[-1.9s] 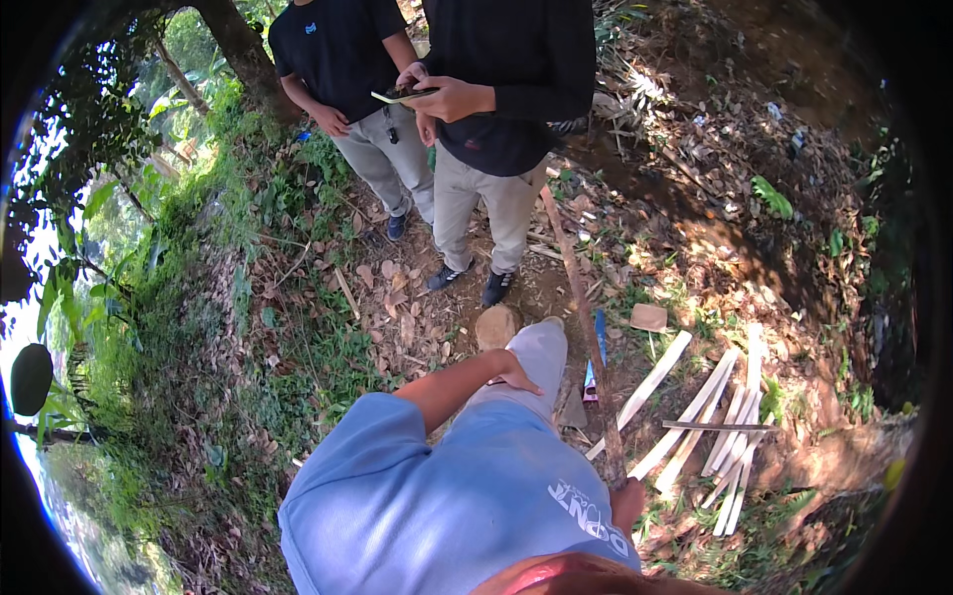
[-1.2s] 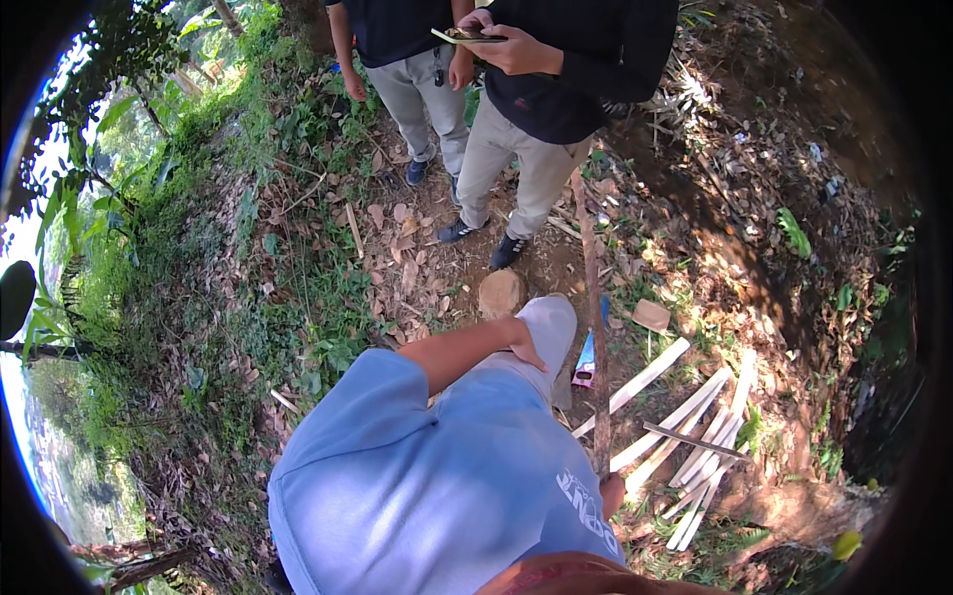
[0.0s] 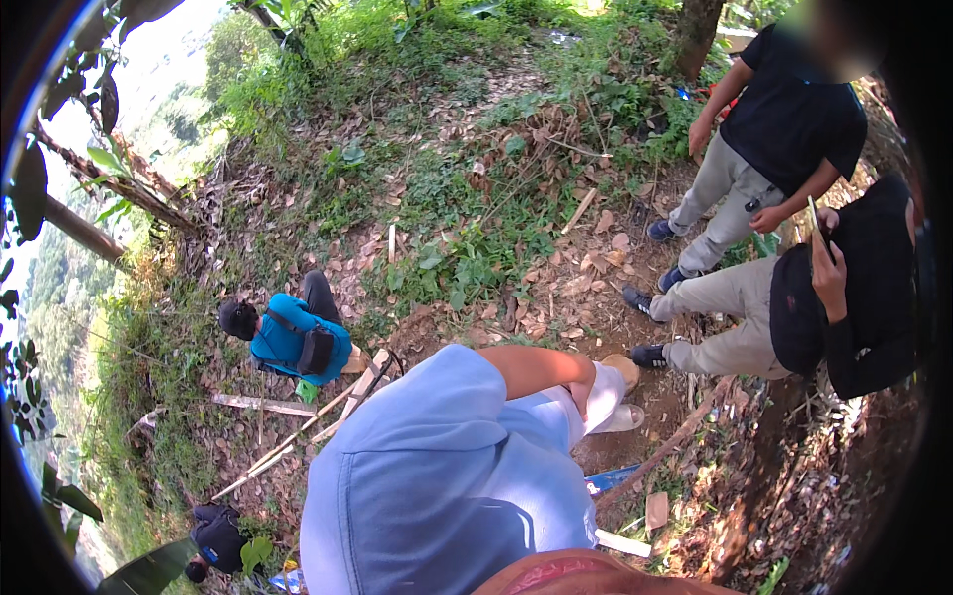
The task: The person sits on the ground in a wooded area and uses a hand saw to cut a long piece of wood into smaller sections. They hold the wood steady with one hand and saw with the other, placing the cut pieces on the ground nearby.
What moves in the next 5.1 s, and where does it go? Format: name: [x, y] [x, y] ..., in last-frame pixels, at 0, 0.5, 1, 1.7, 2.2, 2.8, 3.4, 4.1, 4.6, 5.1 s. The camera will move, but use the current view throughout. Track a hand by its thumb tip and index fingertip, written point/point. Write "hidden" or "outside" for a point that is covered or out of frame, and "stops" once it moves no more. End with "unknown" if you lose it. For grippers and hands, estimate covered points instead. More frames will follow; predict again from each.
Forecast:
long brown wooden plank: [625, 485] [640, 474] [641, 473] [636, 470] [635, 470] [637, 473] [574, 501] [569, 506] [572, 511] [589, 542]
left hand: [610, 410]/[610, 397] [624, 396]/[614, 386] [615, 411]/[604, 398] [592, 420]/[604, 407] [587, 423]/[602, 413] [600, 417]/[601, 404] [588, 431]/[578, 401] [598, 468]/[605, 425] [595, 471]/[600, 433] [590, 464]/[586, 430]
right hand: [590, 478]/[604, 483] [597, 441]/[613, 444] [599, 432]/[613, 435] [600, 429]/[613, 432] [604, 427]/[617, 431] [604, 429]/[616, 432] [514, 526]/[516, 532] [485, 533]/[488, 540] [499, 538]/[501, 550] [521, 571]/[525, 586]

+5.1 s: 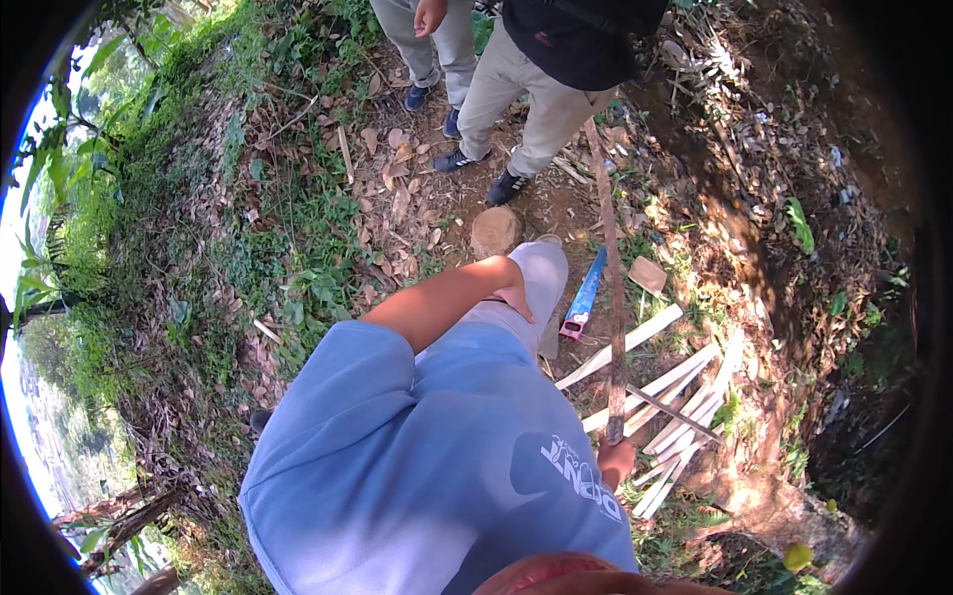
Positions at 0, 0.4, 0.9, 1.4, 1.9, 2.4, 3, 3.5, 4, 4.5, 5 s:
long brown wooden plank: [618, 364] [618, 368] [596, 381] [603, 387] [636, 378] [651, 324] [633, 352] [626, 374] [621, 320] [626, 300] [660, 267]
left hand: [535, 327]/[510, 301] [527, 330]/[499, 291] [575, 339]/[617, 326] [601, 349]/[618, 347] [618, 360]/[637, 353] [633, 332]/[654, 324] [603, 326]/[615, 315] [587, 282]/[604, 273] [589, 283]/[598, 278] [607, 280]/[620, 272] [487, 255]/[481, 249]
right hand: [599, 438]/[616, 442] [598, 438]/[616, 442] [579, 439]/[597, 432] [610, 521]/[640, 546] outside outside outside outside/[626, 580] outside/[638, 591] outside [757, 546]/[738, 533]

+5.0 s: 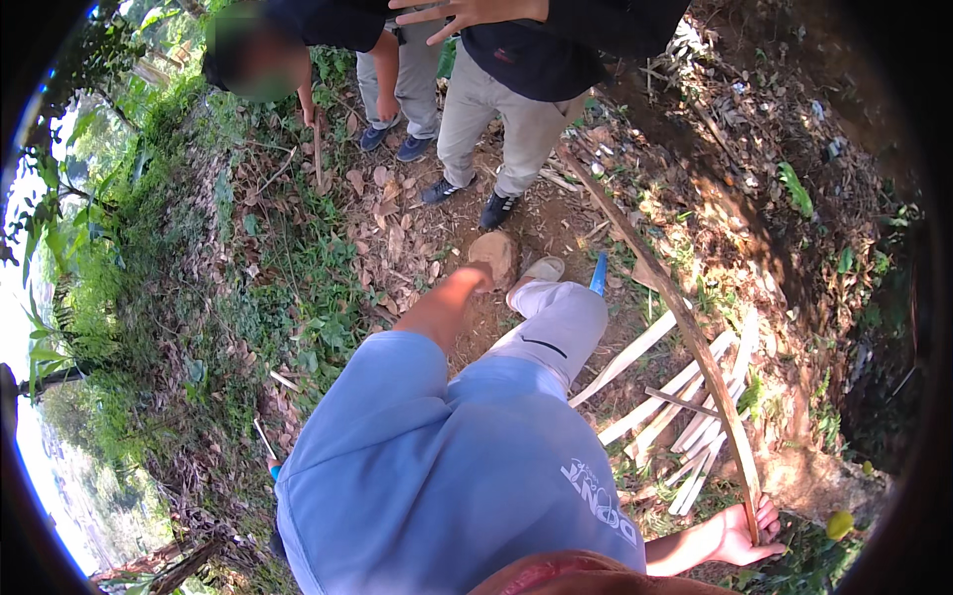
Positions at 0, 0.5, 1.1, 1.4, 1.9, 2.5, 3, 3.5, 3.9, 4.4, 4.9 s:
long brown wooden plank: [661, 280] [662, 288] [654, 298] [648, 289] [659, 320] [646, 319] [632, 305] [677, 337] [710, 409] [705, 446] [661, 441]
left hand: [490, 286]/[485, 281] [456, 280]/[448, 278] [465, 299]/[458, 308] [474, 242]/[467, 242] [570, 115]/[583, 99] [499, 91]/[519, 69] [584, 251]/[612, 218] [658, 347]/[681, 325] [753, 553]/[753, 537] [693, 541]/[770, 503] [635, 419]/[641, 395]
right hand: [783, 545]/[764, 535] [774, 527]/[754, 529] [755, 525]/[736, 530] [758, 521]/[742, 522] [747, 531]/[726, 533] [726, 539]/[723, 525] [715, 556]/[711, 538] unknown

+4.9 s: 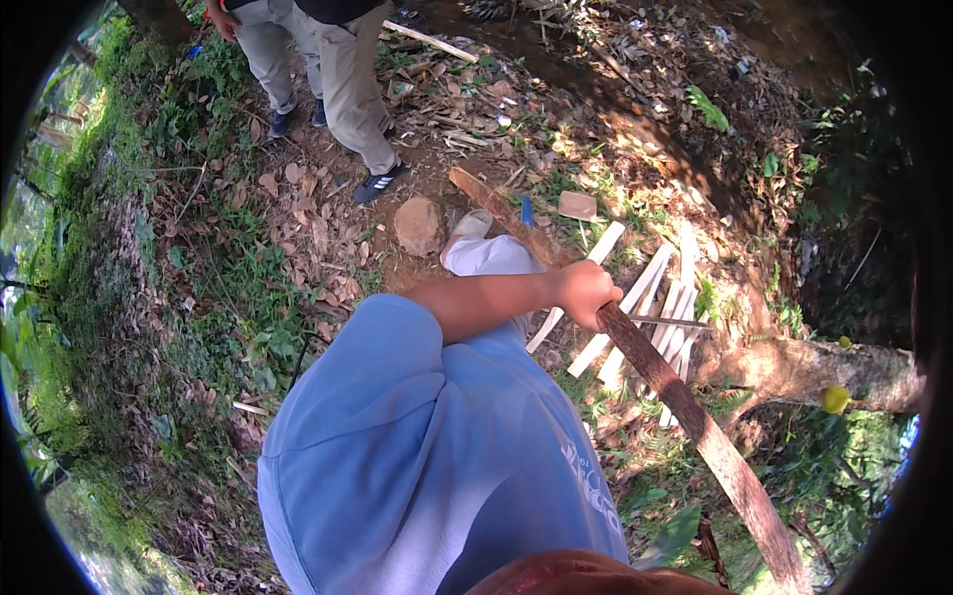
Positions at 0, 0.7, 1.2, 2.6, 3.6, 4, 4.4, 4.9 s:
long brown wooden plank: [633, 342] [539, 314] [488, 242] [465, 202] [465, 202] [465, 202] [465, 202] [474, 199]
left hand: [600, 328]/[598, 304] [532, 341]/[532, 316] [312, 242]/[303, 216] [321, 274]/[315, 274] [337, 298]/[336, 294] [358, 281]/[346, 261] [424, 235]/[433, 206] [449, 207]/[448, 183]
right hand: [832, 548]/[835, 537] [837, 472]/[843, 452] [608, 258]/[603, 246] [502, 470]/[498, 477] [468, 461]/[463, 464] [478, 479]/[473, 480] [499, 454]/[497, 454] [521, 305]/[525, 309]

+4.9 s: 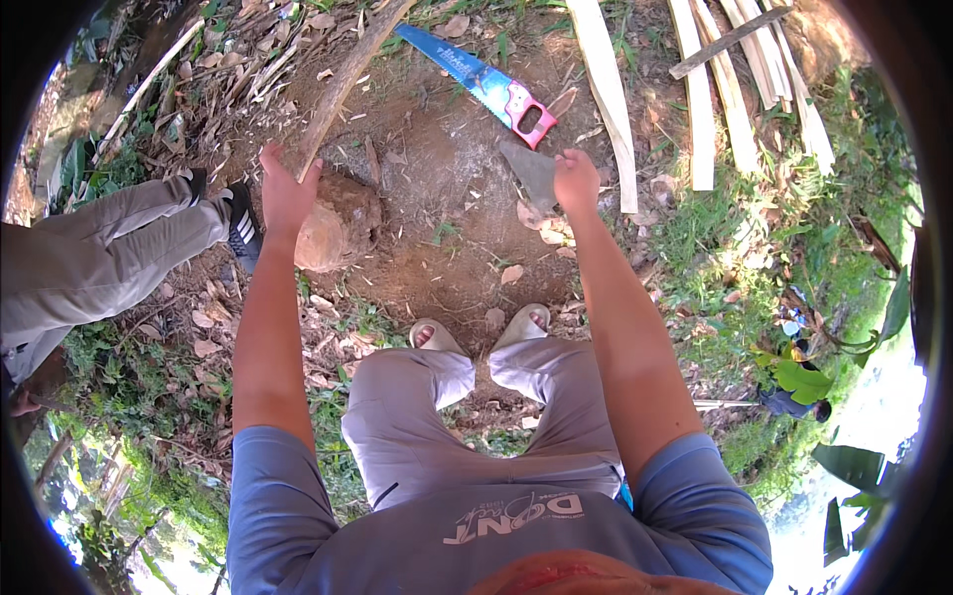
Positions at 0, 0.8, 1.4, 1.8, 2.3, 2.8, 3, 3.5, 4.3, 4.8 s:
long brown wooden plank: [325, 116] [356, 98] [399, 129] [389, 137] [393, 134] [378, 159] [398, 159] [402, 154] [393, 166] [376, 190]
hand saw with red handle: [484, 85] [484, 85] [510, 144] [494, 147] [575, 486] [416, 482] [419, 574] [499, 525] outside [318, 553]
left hand: [315, 164]/[276, 146] [335, 155]/[310, 155] [368, 184]/[347, 173] [371, 182]/[353, 175] [378, 179]/[355, 173] [380, 190]/[351, 169] [388, 198]/[359, 169] [380, 200]/[362, 175] [391, 197]/[369, 180] [437, 143]/[418, 132]
right hand: [557, 159]/[566, 156] [539, 124]/[555, 130] [537, 114]/[553, 119] [531, 79]/[529, 83] [678, 286]/[682, 252] [553, 251]/[573, 207] [518, 246]/[523, 208] [506, 266]/[508, 227] [526, 257]/[531, 222] [534, 256]/[539, 214]

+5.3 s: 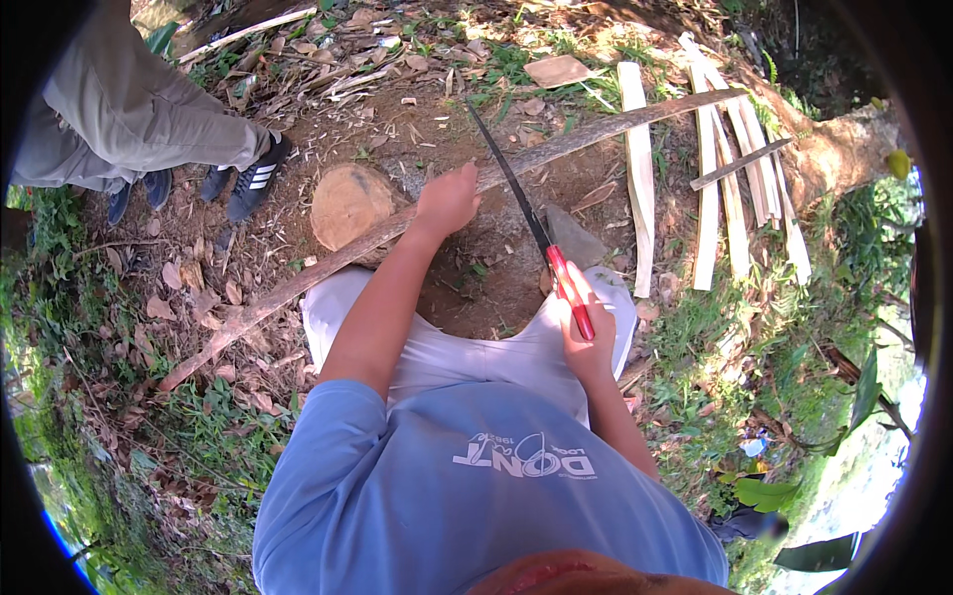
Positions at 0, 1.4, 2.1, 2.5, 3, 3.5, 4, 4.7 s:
hand saw with red handle: [539, 235] [554, 256] [505, 173] [551, 263] [505, 165] [548, 250] [512, 183] [494, 159]
right hand: [566, 309]/[576, 269] [584, 337]/[595, 308] [524, 233]/[532, 198] [578, 345]/[589, 310] [533, 229]/[543, 197] [574, 328]/[584, 295] [540, 252]/[547, 222] [511, 218]/[518, 182]

